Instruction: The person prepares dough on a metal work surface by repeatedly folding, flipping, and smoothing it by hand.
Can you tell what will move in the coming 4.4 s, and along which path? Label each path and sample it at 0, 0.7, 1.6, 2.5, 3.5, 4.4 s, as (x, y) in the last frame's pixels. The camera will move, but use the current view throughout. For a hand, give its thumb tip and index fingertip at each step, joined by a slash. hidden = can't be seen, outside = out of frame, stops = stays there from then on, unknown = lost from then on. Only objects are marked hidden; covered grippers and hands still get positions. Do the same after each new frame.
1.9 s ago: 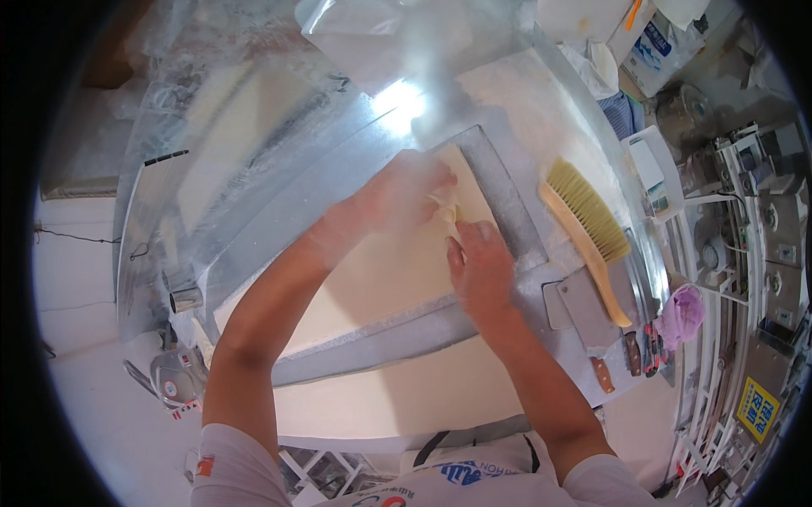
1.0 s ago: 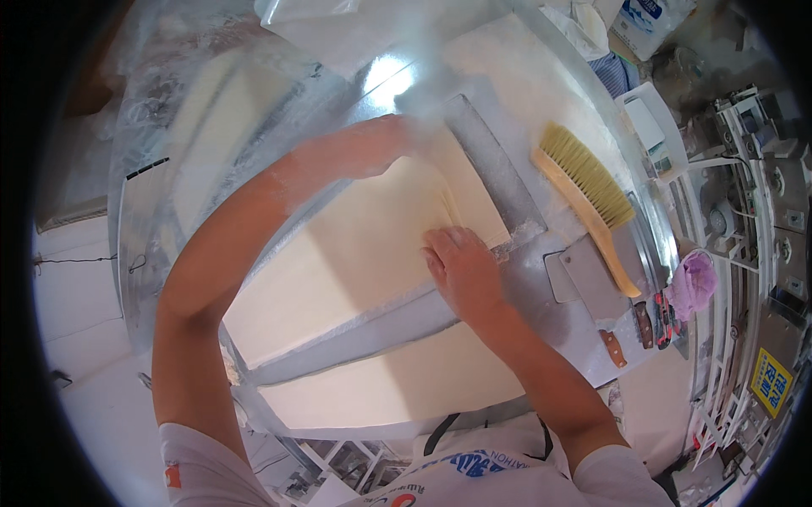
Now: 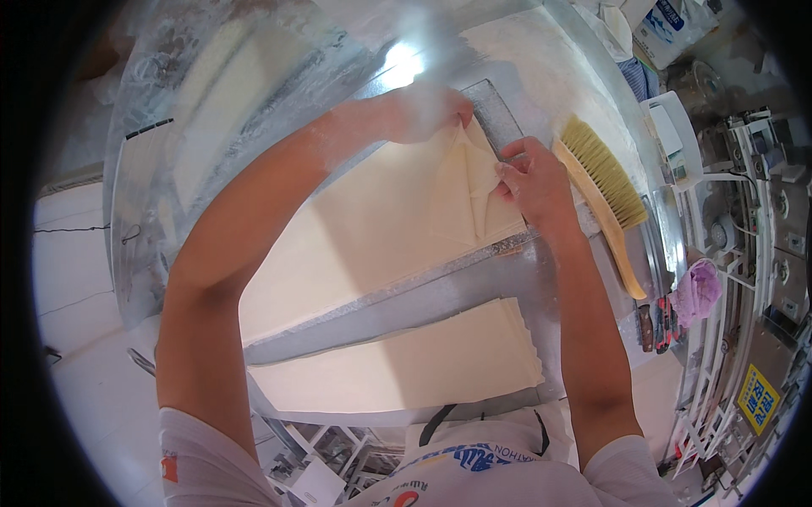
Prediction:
long thin dough sheet: (362, 228) (367, 225) (342, 225) (358, 232) (364, 241) (369, 240)
left hand: (456, 123)/(458, 124) (464, 121)/(465, 123) (454, 188)/(434, 184) (501, 221)/(485, 203) (502, 223)/(491, 206) (473, 204)/(472, 195)
right hand: (495, 165)/(505, 162) (493, 184)/(508, 169) (492, 192)/(506, 174) (512, 201)/(514, 194) (506, 203)/(511, 195) (534, 212)/(528, 200)

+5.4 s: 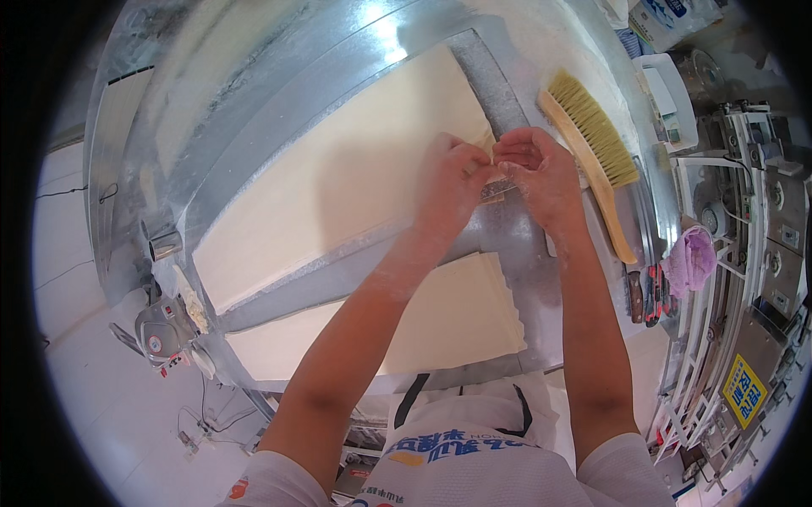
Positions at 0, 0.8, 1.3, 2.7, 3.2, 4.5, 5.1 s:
long thin dough sheet: (340, 184) (336, 182) (335, 181) (318, 195) (307, 195) (323, 184) (316, 184)
left hand: (495, 172)/(485, 163) (473, 165)/(469, 159) (471, 161)/(468, 159) (370, 298)/(371, 298) (425, 96)/(394, 90) (421, 78)/(413, 69) (408, 81)/(406, 61)
right hand: (504, 165)/(504, 145) (488, 174)/(496, 148) (491, 162)/(494, 142) (417, 125)/(419, 96) (406, 135)/(416, 101) (437, 75)/(431, 59) (435, 74)/(428, 57)

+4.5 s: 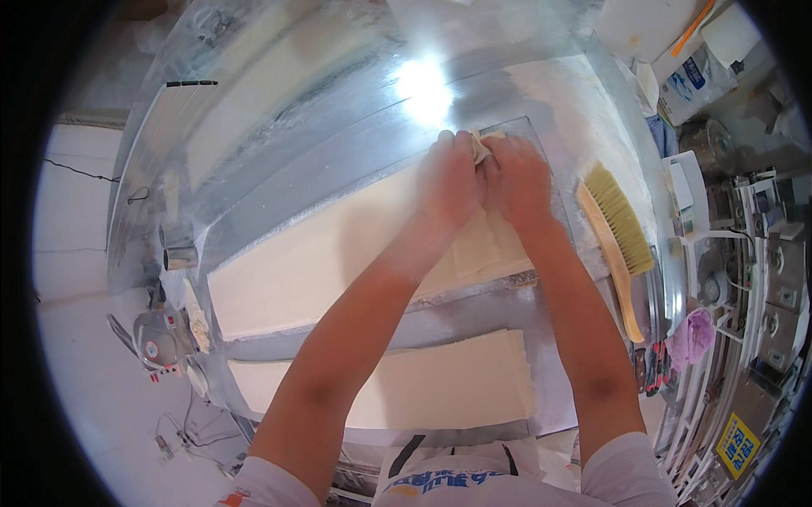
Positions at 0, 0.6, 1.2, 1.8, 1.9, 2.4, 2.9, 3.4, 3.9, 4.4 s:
long thin dough sheet: (362, 243) (355, 242) (355, 243) (349, 242) (349, 244) (346, 249) (338, 246) (338, 257) (302, 281) (255, 315)
left hand: (475, 161)/(468, 150) (462, 161)/(462, 141) (452, 157)/(454, 141) (447, 157)/(455, 141) (437, 154)/(446, 138) (416, 149)/(417, 146) (460, 131)/(451, 132) (380, 276)/(385, 280) (288, 306)/(295, 300) (236, 319)/(241, 308)
right hand: (490, 159)/(487, 143) (488, 159)/(484, 141) (489, 156)/(487, 139) (493, 150)/(483, 134) (494, 151)/(483, 137) (479, 173)/(487, 145) (472, 202)/(484, 185) (493, 197)/(493, 183) (340, 231)/(355, 201) (275, 408)/(275, 407)

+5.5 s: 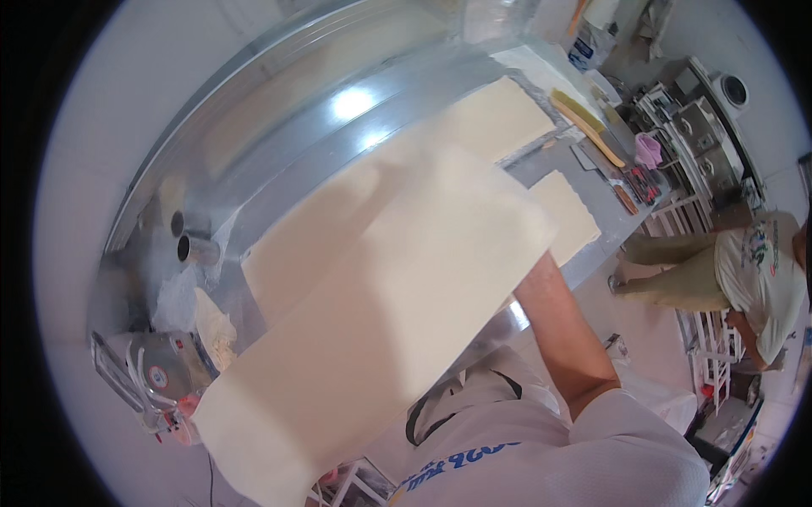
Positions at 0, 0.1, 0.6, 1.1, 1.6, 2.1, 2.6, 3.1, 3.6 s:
long thin dough sheet: (374, 311) (401, 303) (482, 272) (481, 271) (485, 270) (478, 272) stops
left hand: (195, 399)/(186, 378) (212, 381)/(204, 356) (309, 318)/(307, 285) (311, 326)/(309, 291) (331, 322)/(323, 279) (325, 319)/(314, 289) stops
right hand: (503, 207)/(479, 191) (543, 199)/(519, 184) (573, 248)/(563, 236) (575, 228)/(573, 225) (590, 235)/(597, 226) (571, 214)/(576, 207) (568, 205)/(575, 205) stops

